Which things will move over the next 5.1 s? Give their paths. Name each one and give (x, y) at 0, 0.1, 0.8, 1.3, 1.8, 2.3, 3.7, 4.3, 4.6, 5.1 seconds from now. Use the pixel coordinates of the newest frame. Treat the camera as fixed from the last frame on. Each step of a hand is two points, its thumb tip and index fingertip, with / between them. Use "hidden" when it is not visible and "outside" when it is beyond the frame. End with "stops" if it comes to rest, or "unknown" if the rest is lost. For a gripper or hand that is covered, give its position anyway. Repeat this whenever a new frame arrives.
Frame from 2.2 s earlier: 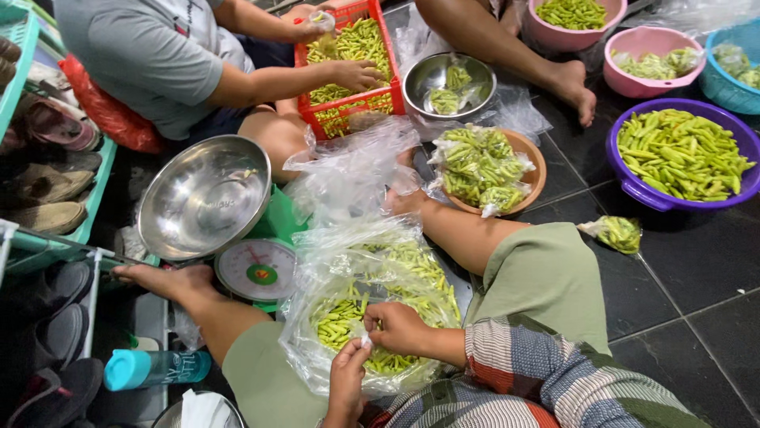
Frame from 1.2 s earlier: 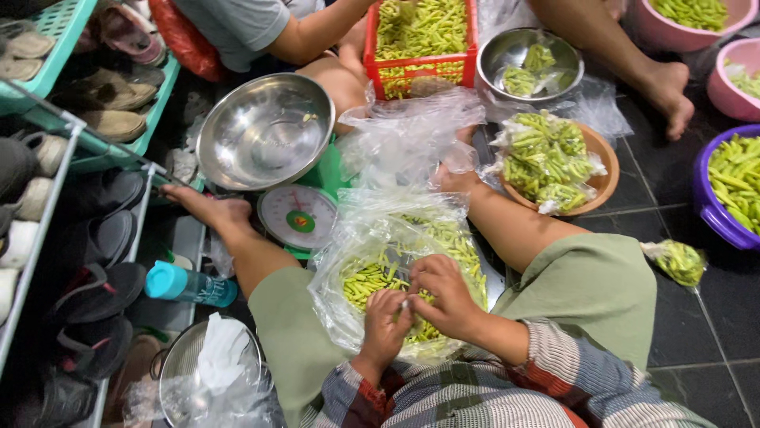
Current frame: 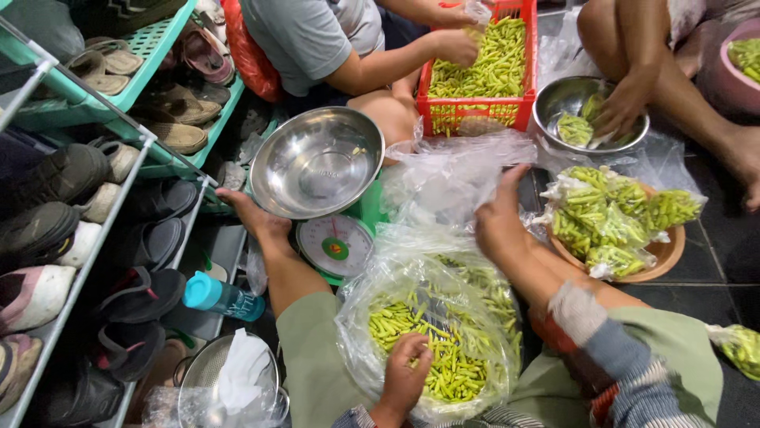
narrow clear plastic bag for chilies: hidden (482, 222) (451, 313) (416, 320) (388, 327) (385, 330) (395, 311) (419, 342) (392, 339) (400, 342)
left hand: (428, 352)/(431, 341) (421, 342)/(415, 325) (410, 349)/(410, 338) (378, 359)/(377, 351) (375, 355)/(377, 353) (381, 352)/(380, 346) (394, 327)/(393, 322) (425, 392)/(402, 315) (401, 350)/(393, 325) (402, 355)/(394, 326)
right hand: (480, 202)/(514, 162) (457, 256)/(491, 212) (416, 360)/(412, 346) (412, 347)/(402, 341) (400, 357)/(403, 358) (403, 354)/(403, 348) (415, 341)/(401, 338) (437, 363)/(428, 349) (424, 320)/(408, 317) (418, 277)/(423, 269)

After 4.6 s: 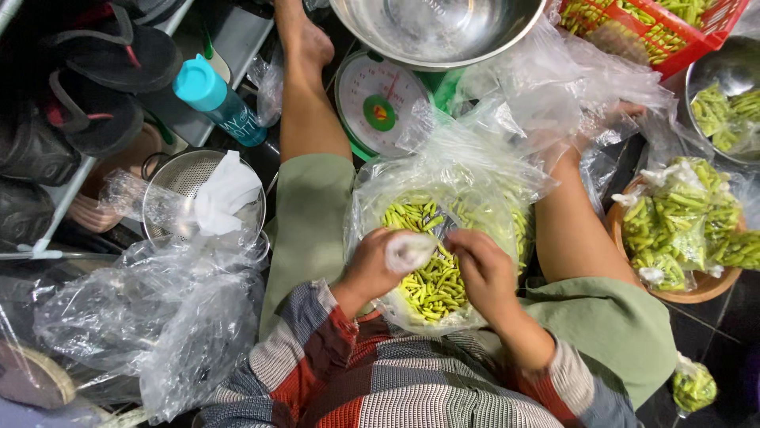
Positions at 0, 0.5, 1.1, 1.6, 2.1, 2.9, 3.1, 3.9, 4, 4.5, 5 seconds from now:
narrow clear plastic bag for chilies: (410, 252) (414, 258) (394, 230) (380, 236) (409, 248) (405, 238) (399, 249) (415, 249) (413, 249) (415, 249) (406, 248)
handful of green chilies: hidden hidden hidden hidden hidden hidden hidden (457, 252) (436, 259) (423, 247) hidden
left hand: (414, 266)/(418, 239) (411, 270)/(416, 240) (403, 239)/(394, 216) (396, 239)/(386, 219) (409, 267)/(413, 230) (409, 258)/(400, 215) (414, 272)/(404, 218) (423, 268)/(421, 224) (425, 272)/(425, 229) (425, 278)/(429, 232) (424, 274)/(425, 226)
right hand: (457, 252)/(442, 242) (445, 190)/(453, 184) (398, 212)/(403, 196) (409, 260)/(412, 239) (418, 258)/(414, 257) (404, 271)/(428, 228) (410, 283)/(421, 245) (449, 270)/(440, 242) (435, 277)/(423, 241) (429, 253)/(423, 236) (409, 259)/(403, 254)

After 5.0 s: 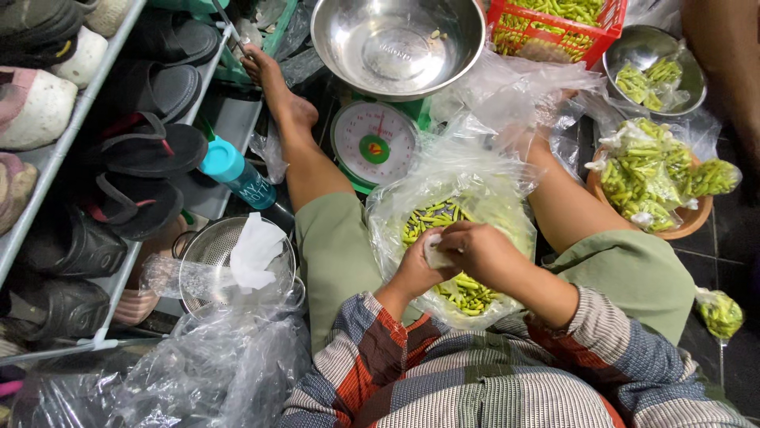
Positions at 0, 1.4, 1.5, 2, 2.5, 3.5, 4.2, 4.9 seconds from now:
left hand: (460, 271)/(447, 229) (452, 262)/(440, 227) (449, 258)/(434, 224) (455, 263)/(436, 224) (458, 269)/(441, 227) (430, 250)/(432, 238) (428, 249)/(426, 234) (427, 251)/(428, 242)
right hand: (446, 256)/(439, 254) (469, 224)/(465, 220) (465, 252)/(459, 242) (458, 314)/(451, 269) (472, 289)/(460, 268) (460, 250)/(454, 242) (445, 253)/(442, 228) (458, 245)/(452, 234)

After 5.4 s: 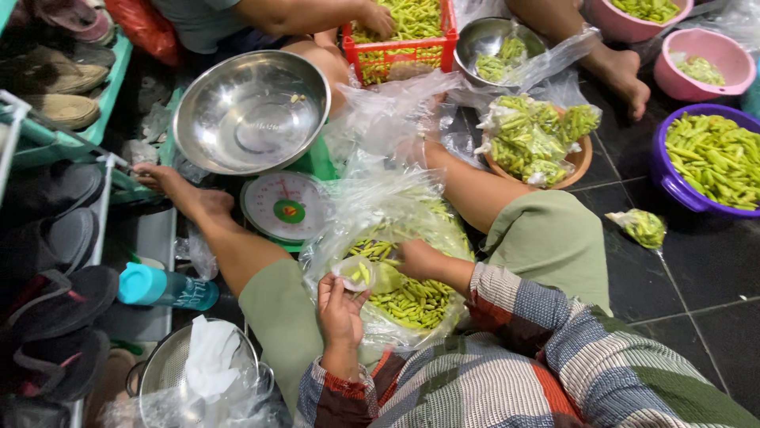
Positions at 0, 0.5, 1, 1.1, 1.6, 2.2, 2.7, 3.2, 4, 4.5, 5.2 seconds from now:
narrow clear plastic bag for chilies: (360, 275) (365, 280) (373, 276) (376, 276) (381, 277) (378, 269) (383, 268) stops
left hand: (337, 280)/(337, 275) (340, 280)/(339, 274) (362, 282)/(352, 271) (363, 283)/(353, 271) (373, 285)/(362, 271) (364, 284)/(353, 271) (367, 285)/(356, 270) (374, 286)/(364, 269) (376, 286)/(367, 268) (376, 289)/(354, 266) (370, 289)/(338, 265)
right hand: (394, 272)/(396, 265) (414, 333)/(408, 297) (417, 322)/(405, 314) (414, 305)/(401, 296) (378, 274)/(369, 268) (379, 252)/(379, 247) (401, 333)/(398, 310) (407, 309)/(399, 299) (387, 269)/(376, 263) (387, 278)/(388, 256) (387, 271)/(382, 255)

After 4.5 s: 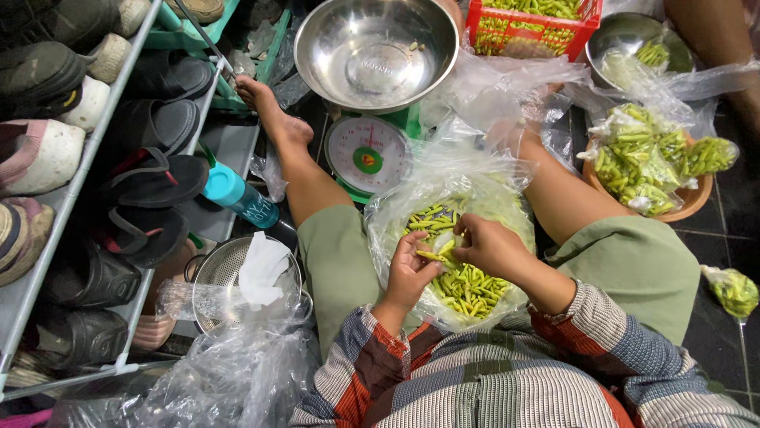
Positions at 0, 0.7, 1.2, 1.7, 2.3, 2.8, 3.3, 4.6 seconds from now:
narrow clear plastic bag for chilies: (446, 248) (448, 248) (464, 243) (436, 162) (400, 57) (400, 57) (430, 72) (459, 282)
left hand: (439, 263)/(423, 233) (432, 260)/(408, 227) (426, 250)/(414, 232) (452, 267)/(437, 239) (451, 269)/(440, 240) (447, 263)/(440, 239) (431, 250)/(427, 236) (467, 288)/(461, 257)
right hand: (453, 255)/(459, 234) (458, 248)/(456, 231) (473, 221)/(468, 217) unknown

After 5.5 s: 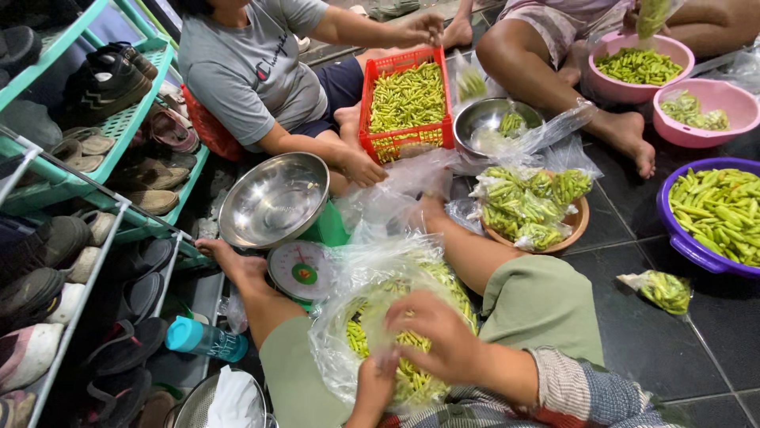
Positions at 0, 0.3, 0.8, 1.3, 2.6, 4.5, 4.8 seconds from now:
narrow clear plastic bag for chilies: (386, 333) (410, 369) (359, 314) (403, 359) (401, 358) (489, 221) (536, 204)
left hand: (397, 350)/(402, 352) (405, 370)/(404, 368) (347, 326)/(351, 316) (386, 344)/(391, 341) (395, 350)/(396, 349) (391, 342)/(390, 336) (390, 346)/(390, 340)
right hand: (394, 339)/(384, 330) (416, 354)/(408, 344) (388, 360)/(385, 369) (394, 341)/(393, 337) (399, 351)/(401, 345) (513, 208)/(497, 199) (540, 212)/(536, 194)

